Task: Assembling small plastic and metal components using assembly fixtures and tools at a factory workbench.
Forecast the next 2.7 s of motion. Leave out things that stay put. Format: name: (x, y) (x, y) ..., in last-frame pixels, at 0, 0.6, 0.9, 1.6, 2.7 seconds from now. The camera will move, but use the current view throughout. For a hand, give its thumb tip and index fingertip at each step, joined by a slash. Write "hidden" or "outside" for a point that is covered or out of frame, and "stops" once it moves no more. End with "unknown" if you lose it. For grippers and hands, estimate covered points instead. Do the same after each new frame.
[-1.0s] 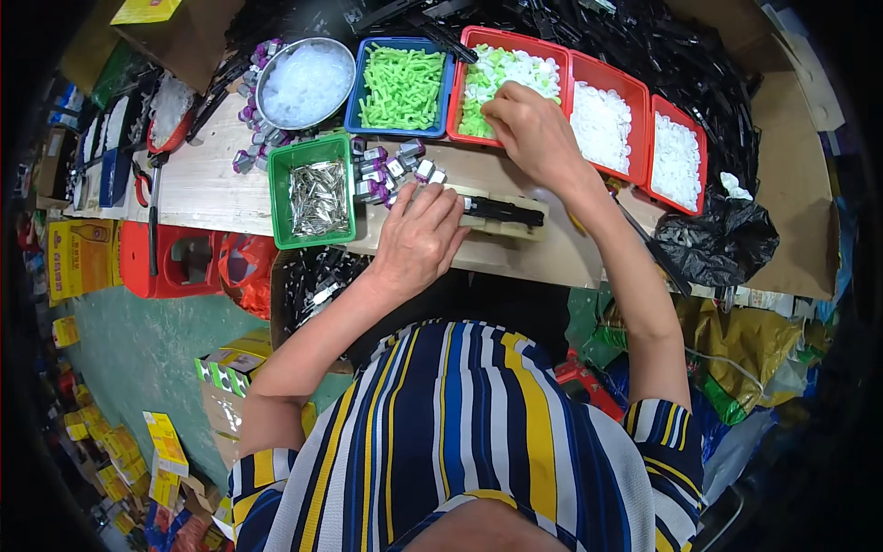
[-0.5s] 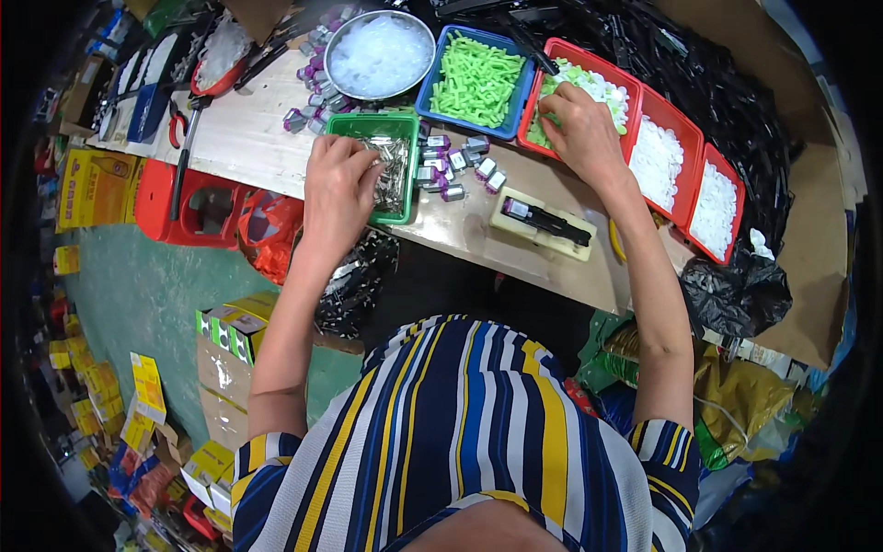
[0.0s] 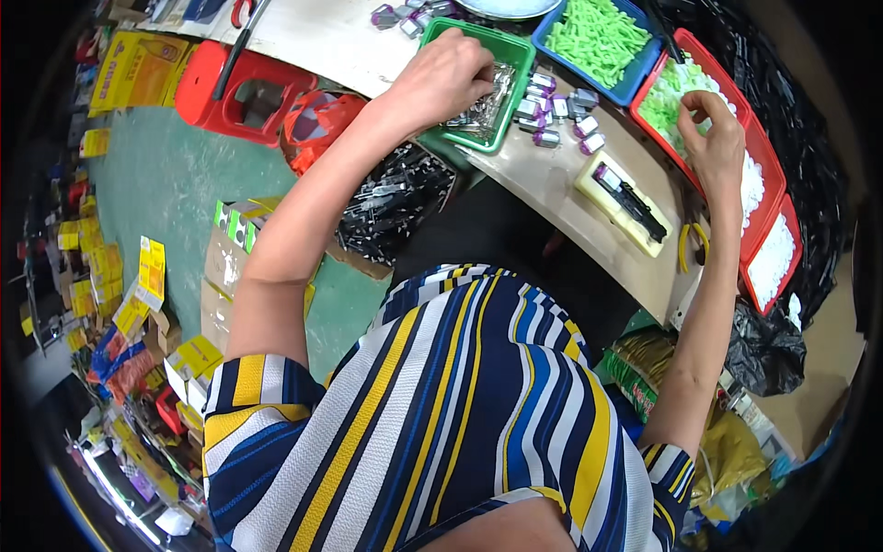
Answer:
small white plastic part: hidden hidden hidden (621, 152) (611, 193)
left hand: (488, 88)/(478, 74) (485, 89)/(478, 78) (475, 80)/(471, 69) (611, 166)/(611, 158) (605, 202)/(616, 179)
right hand: (684, 107)/(686, 101) (673, 105)/(676, 97) (673, 104)/(675, 101) (630, 154)/(635, 148) (617, 199)/(624, 189)

